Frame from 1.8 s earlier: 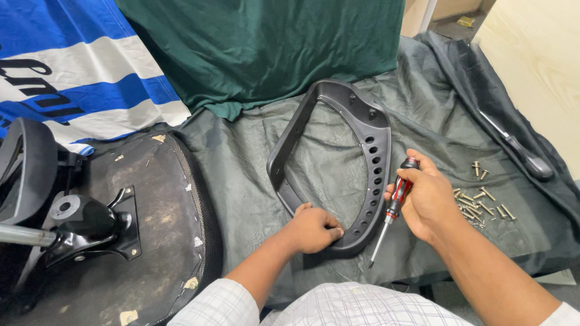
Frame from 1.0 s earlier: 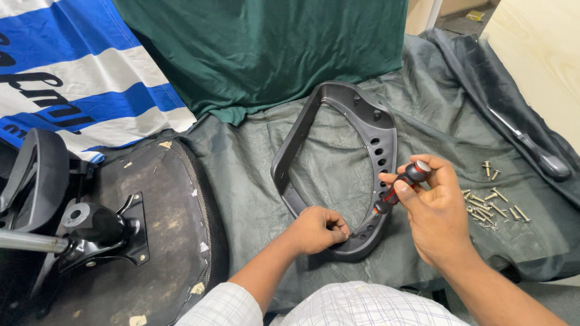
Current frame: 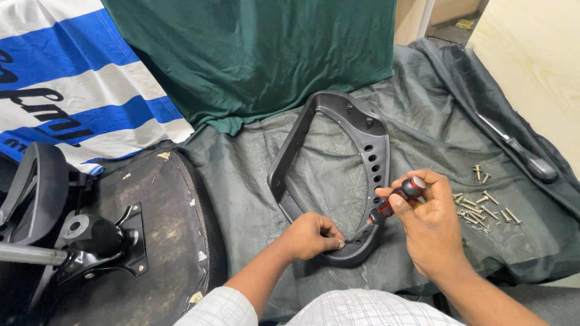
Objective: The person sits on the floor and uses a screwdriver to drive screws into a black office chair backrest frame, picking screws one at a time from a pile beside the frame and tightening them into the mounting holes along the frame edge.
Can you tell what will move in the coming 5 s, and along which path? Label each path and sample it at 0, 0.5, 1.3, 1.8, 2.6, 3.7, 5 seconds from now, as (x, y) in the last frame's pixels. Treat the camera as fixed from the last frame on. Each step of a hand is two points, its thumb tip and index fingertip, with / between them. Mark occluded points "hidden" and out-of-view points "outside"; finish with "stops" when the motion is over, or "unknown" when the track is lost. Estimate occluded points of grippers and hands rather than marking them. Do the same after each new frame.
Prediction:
red and black screwdriver: (390, 206) (388, 207) (374, 207) (372, 199) (358, 198) (350, 194) (344, 203)
black plastic chair frame with holes: (370, 164) (370, 164) (369, 161) (369, 154) (365, 149) (359, 152) (350, 154)
left hand: (340, 246)/(340, 243) (341, 244)/(341, 242) (340, 245)/(342, 243) (355, 270)/(341, 246) (361, 282)/(332, 252) (357, 286)/(335, 253) (350, 282)/(329, 257)
right hand: (393, 199)/(409, 175) (391, 202)/(407, 177) (381, 208)/(380, 172) (387, 191)/(380, 164) (367, 178)/(367, 172) (366, 178)/(355, 167) (361, 179)/(353, 175)

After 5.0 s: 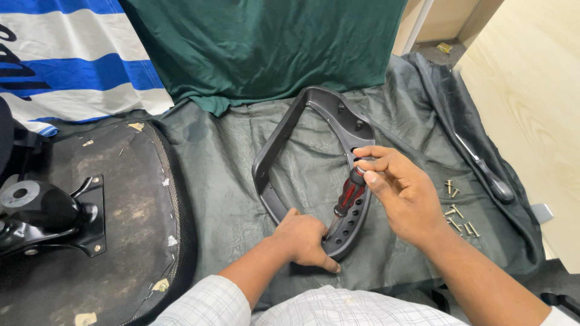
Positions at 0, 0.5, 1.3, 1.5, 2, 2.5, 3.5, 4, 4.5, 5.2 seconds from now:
red and black screwdriver: (348, 197) (351, 206) (351, 205) (349, 207) (344, 207) (345, 200) (338, 199) (337, 199) (338, 200) (334, 198)
left hand: (334, 275)/(314, 249) (338, 270)/(316, 250) (342, 274)/(321, 248) (342, 270)/(324, 250) (339, 265)/(317, 248) (327, 263)/(313, 242) (330, 264)/(322, 240) (331, 264)/(322, 242) (321, 255)/(323, 246) (323, 234)/(336, 238)
right hand: (369, 176)/(361, 170) (349, 196)/(368, 182) (366, 189)/(362, 178) (360, 190)/(364, 180) (358, 188)/(354, 178) (344, 187)/(354, 176) (341, 187)/(351, 174) (343, 183)/(350, 174) (354, 185)/(348, 167) (350, 185)/(342, 166)

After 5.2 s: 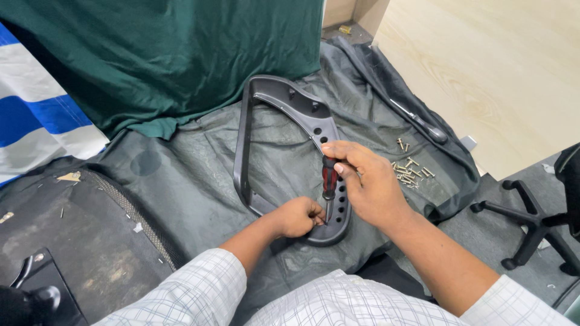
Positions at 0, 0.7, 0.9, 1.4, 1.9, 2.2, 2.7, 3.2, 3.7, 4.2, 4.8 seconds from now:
red and black screwdriver: (329, 182) (324, 176) (327, 179) (332, 177) (351, 190) (353, 194) (351, 204) (353, 201) (354, 198) (352, 200) (348, 195)
black plastic chair frame with holes: (320, 138) (318, 142) (322, 146) (320, 146) (326, 150) stops
left hand: (314, 221)/(326, 221) (309, 215)/(324, 215) (309, 216)/(325, 217) (314, 221)/(324, 217) (314, 223)/(324, 219) (318, 226)/(324, 219) (328, 243)/(325, 222) stops
right hand: (340, 166)/(329, 150) (329, 157)/(326, 149) (325, 163)/(329, 153) (335, 160)/(338, 152) (362, 183)/(369, 175) (361, 179)/(368, 174) (353, 201)/(372, 195) (350, 203)/(370, 193) (349, 199)/(372, 188) (357, 193)/(372, 190) (351, 188)/(364, 180)

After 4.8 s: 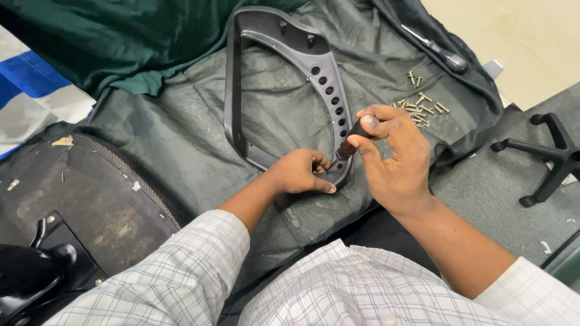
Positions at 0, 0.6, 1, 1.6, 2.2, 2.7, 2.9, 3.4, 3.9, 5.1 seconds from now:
red and black screwdriver: (349, 146) (352, 137) (347, 138) (345, 133) (346, 136) (342, 142) (345, 142) (338, 137) stops
left hand: (332, 192)/(326, 171) (331, 192)/(324, 169) (335, 199)/(325, 172) (331, 201)/(324, 167) (334, 198)/(330, 160) (335, 195)/(325, 173) (333, 193)/(323, 175) stops
right hand: (353, 137)/(368, 126) (373, 127)/(367, 108) (358, 129)/(355, 110) (358, 128)/(353, 107) (357, 137)/(358, 112) (354, 136)/(352, 115) (353, 134)/(357, 113) (349, 126)/(346, 105) (346, 126)/(344, 104) (346, 122)/(348, 101)

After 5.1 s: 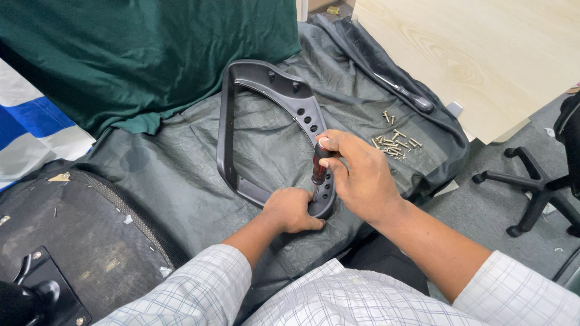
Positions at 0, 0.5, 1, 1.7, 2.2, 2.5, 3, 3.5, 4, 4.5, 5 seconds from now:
right hand: (326, 158)/(326, 139) (328, 155)/(327, 135) (326, 152)/(330, 136) (323, 158)/(325, 138) (333, 156)/(340, 140) (331, 155)/(332, 138) (325, 163)/(321, 143) (324, 155)/(324, 139) (326, 167)/(325, 148) (320, 162)/(322, 142) (333, 165)/(326, 134)

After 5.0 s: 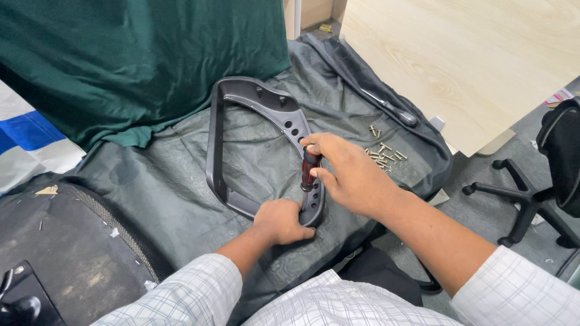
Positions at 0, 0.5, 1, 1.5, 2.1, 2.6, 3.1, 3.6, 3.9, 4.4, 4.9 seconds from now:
right hand: (319, 175)/(311, 145) (308, 175)/(309, 151) (314, 168)/(320, 152) (313, 164)/(321, 148) (313, 162)/(318, 146) (310, 165)/(320, 149) (308, 167)/(318, 154) (317, 170)/(326, 155) (320, 162)/(314, 138) (313, 162)/(312, 143) (313, 158)/(317, 143)

